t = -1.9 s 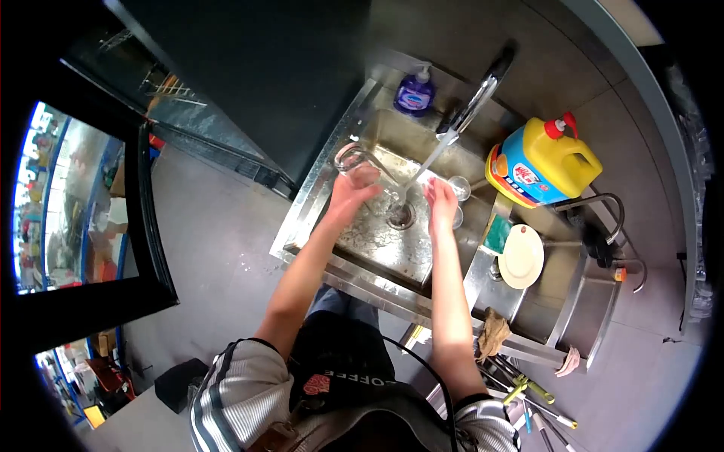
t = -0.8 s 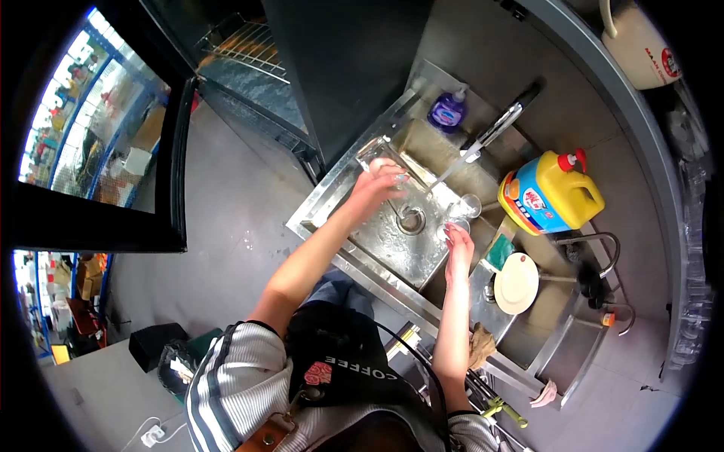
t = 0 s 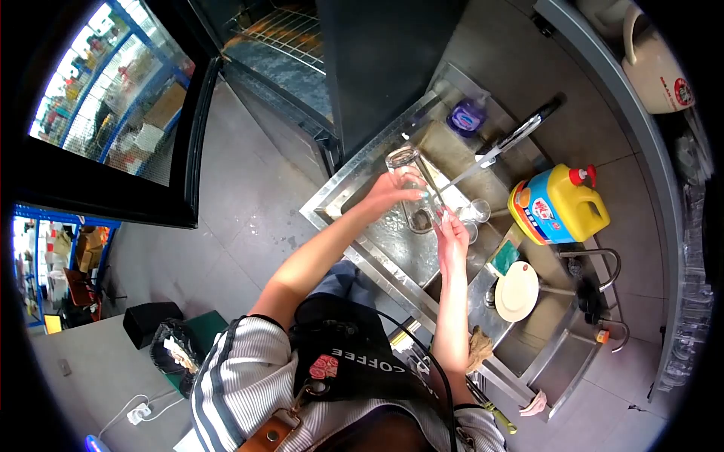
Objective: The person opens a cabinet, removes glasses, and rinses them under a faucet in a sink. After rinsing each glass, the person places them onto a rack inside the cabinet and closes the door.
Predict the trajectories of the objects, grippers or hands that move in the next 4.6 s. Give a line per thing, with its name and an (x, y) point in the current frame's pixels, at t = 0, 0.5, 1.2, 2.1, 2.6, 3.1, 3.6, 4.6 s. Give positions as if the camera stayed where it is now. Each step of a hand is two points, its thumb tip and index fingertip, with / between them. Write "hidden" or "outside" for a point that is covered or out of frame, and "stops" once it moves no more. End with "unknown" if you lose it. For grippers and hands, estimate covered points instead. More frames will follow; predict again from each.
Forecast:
clear drinking glass: (408, 174) (468, 182) (440, 190) (310, 154) (231, 9) outside outside (296, 1)
left hand: (419, 196)/(423, 176) (463, 200)/(464, 169) (442, 206)/(443, 175) (324, 163)/(318, 147) (248, 2)/(231, 5) outside outside (282, 20)/(279, 3)
right hand: (447, 216)/(440, 215) (474, 241)/(467, 239) (483, 257)/(477, 254) (478, 248)/(472, 244) (470, 239)/(464, 236) (445, 248)/(439, 245) (437, 228)/(432, 229) (269, 8)/outside

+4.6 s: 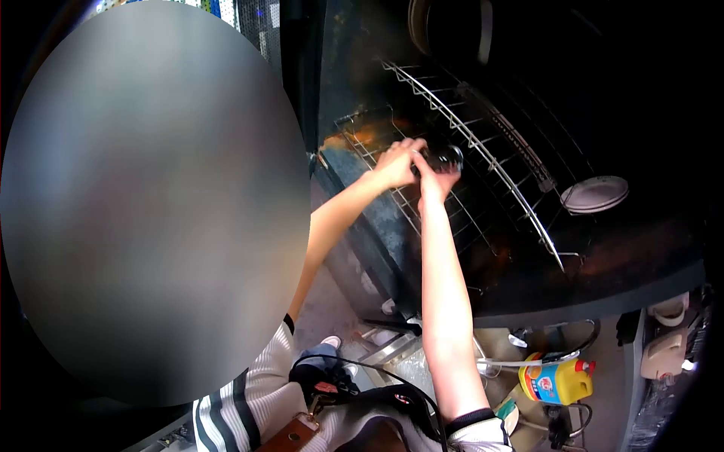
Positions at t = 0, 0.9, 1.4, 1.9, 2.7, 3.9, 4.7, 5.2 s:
clear drinking glass: (441, 159) (485, 190) (500, 186) (497, 166) (462, 134) (434, 101) (426, 100) hidden
clear drinking glass: hidden hidden (434, 124) (447, 152) (440, 154) (427, 108) (419, 107) hidden
left hand: (417, 172)/(421, 146) (453, 117)/(442, 93) (433, 139)/(432, 109) (439, 166)/(447, 132) (441, 174)/(439, 130) (440, 124)/(428, 90) (435, 123)/(419, 93) (399, 130)/(390, 129)
right hand: (415, 155)/(448, 152) (479, 175)/(507, 191) (497, 165)/(506, 176) (471, 150)/(509, 156) (436, 134)/(468, 134) (449, 200)/(446, 199) (406, 236)/(399, 240) (390, 318)/(386, 317)

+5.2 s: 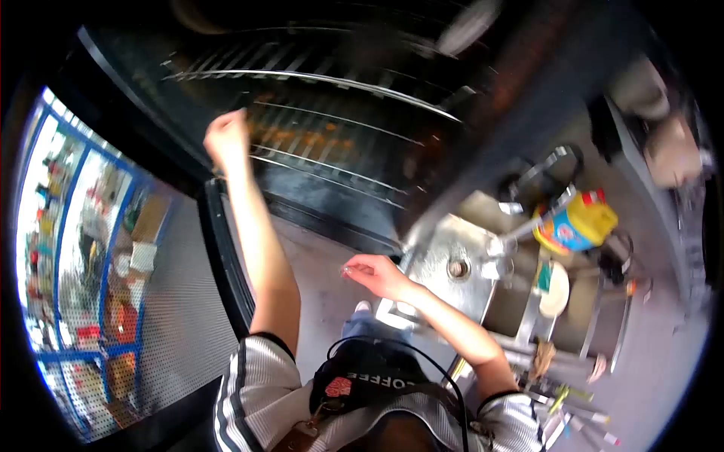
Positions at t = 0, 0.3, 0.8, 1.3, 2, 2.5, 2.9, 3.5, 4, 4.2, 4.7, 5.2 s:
clear drinking glass: (496, 269) (496, 269) (496, 269) (500, 267) (488, 250) (488, 256) (488, 256) (486, 249) (501, 249) (505, 244) (478, 234) (503, 243)
left hand: (242, 111)/(237, 116) (471, 377)/(462, 366) (605, 396)/(636, 384) (606, 378)/(632, 368) (483, 263)/(483, 248) (606, 409)/(620, 393) (616, 404)/(605, 405) (615, 389)/(631, 383) (493, 266)/(498, 233) (505, 263)/(502, 233) (482, 241)/(470, 232) (515, 243)/(511, 237)
right hand: (348, 271)/(346, 272) (457, 295)/(450, 298) (505, 275)/(498, 278) (501, 273)/(491, 276) (490, 257)/(486, 257) (494, 262)/(490, 261) (495, 263)/(492, 258) (492, 256)/(489, 257) (509, 255)/(505, 258) (516, 248)/(502, 250) (487, 228)/(473, 228) (519, 245)/(503, 236)

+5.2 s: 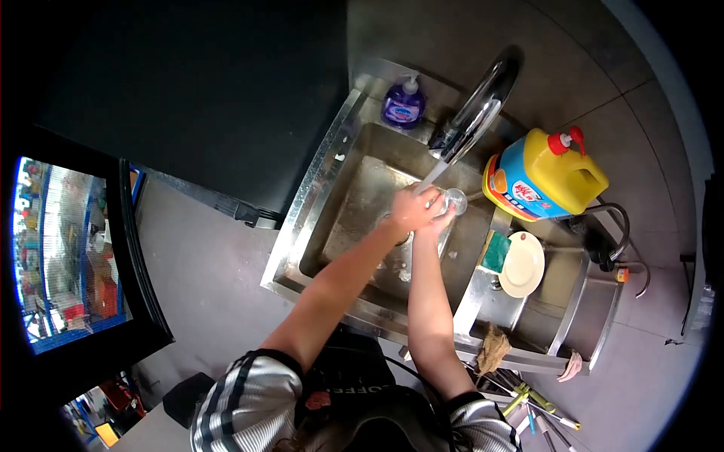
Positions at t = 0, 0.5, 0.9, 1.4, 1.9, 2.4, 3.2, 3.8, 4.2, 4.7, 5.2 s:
clear drinking glass: (428, 201) (380, 194) (403, 207) (432, 204) (402, 197) (381, 189) (406, 204) (436, 210) (382, 191) (431, 202) (390, 185)
left hand: (439, 201)/(435, 193) (380, 222)/(363, 192) (389, 201)/(391, 190) (433, 188)/(436, 187) (385, 181)/(400, 185) (388, 182)/(385, 187) (394, 188)/(415, 189) (417, 229)/(422, 202) (390, 215)/(379, 189) (442, 181)/(436, 186) (380, 212)/(372, 196)
right hand: (454, 204)/(434, 192) (386, 177)/(395, 186) (399, 220)/(421, 191) (415, 211)/(453, 191) (395, 215)/(405, 197) (387, 194)/(390, 192) (396, 218)/(419, 185) (454, 204)/(447, 201) (407, 181)/(384, 179) (453, 205)/(437, 186) (398, 178)/(397, 183)

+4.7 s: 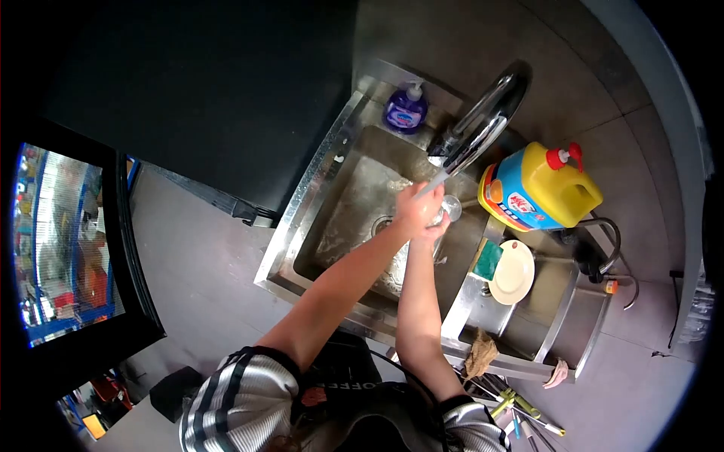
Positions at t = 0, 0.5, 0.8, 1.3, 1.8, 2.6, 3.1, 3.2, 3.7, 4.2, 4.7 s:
clear drinking glass: (428, 208) (388, 189) (398, 200) (426, 208) (405, 203) (401, 185) (401, 204) (400, 201) (432, 206) (413, 214) (393, 204)
left hand: (440, 189)/(434, 194) (377, 216)/(369, 199) (385, 233)/(389, 199) (431, 213)/(427, 198) (401, 212)/(401, 192) (394, 205)/(393, 190) (417, 212)/(418, 213) (424, 218)/(426, 216) (452, 212)/(440, 215) (405, 206)/(406, 186) (397, 213)/(392, 187)
right hand: (449, 212)/(433, 193) (396, 183)/(394, 187) (410, 185)/(400, 186) (439, 199)/(428, 194) (425, 191)/(413, 187) (412, 181)/(403, 177) (391, 226)/(419, 194) (396, 225)/(423, 193) (417, 212)/(452, 204) (413, 206)/(429, 193) (410, 183)/(409, 172)

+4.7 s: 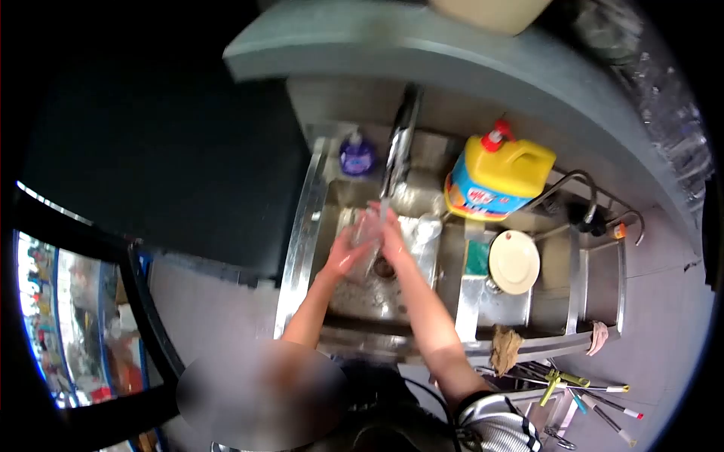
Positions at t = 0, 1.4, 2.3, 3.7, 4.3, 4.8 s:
clear drinking glass: (365, 238) (375, 231) (371, 238) (381, 236) (405, 238) (370, 229)
left hand: (371, 245)/(362, 224) (357, 218)/(375, 215) (357, 224)/(364, 227) (376, 234)/(390, 229) (397, 233)/(399, 235) (383, 248)/(369, 237)
right hand: (372, 216)/(370, 208) (396, 230)/(396, 219) (360, 240)/(360, 239) (373, 253)/(393, 211) (428, 227)/(429, 226) (391, 217)/(379, 218)

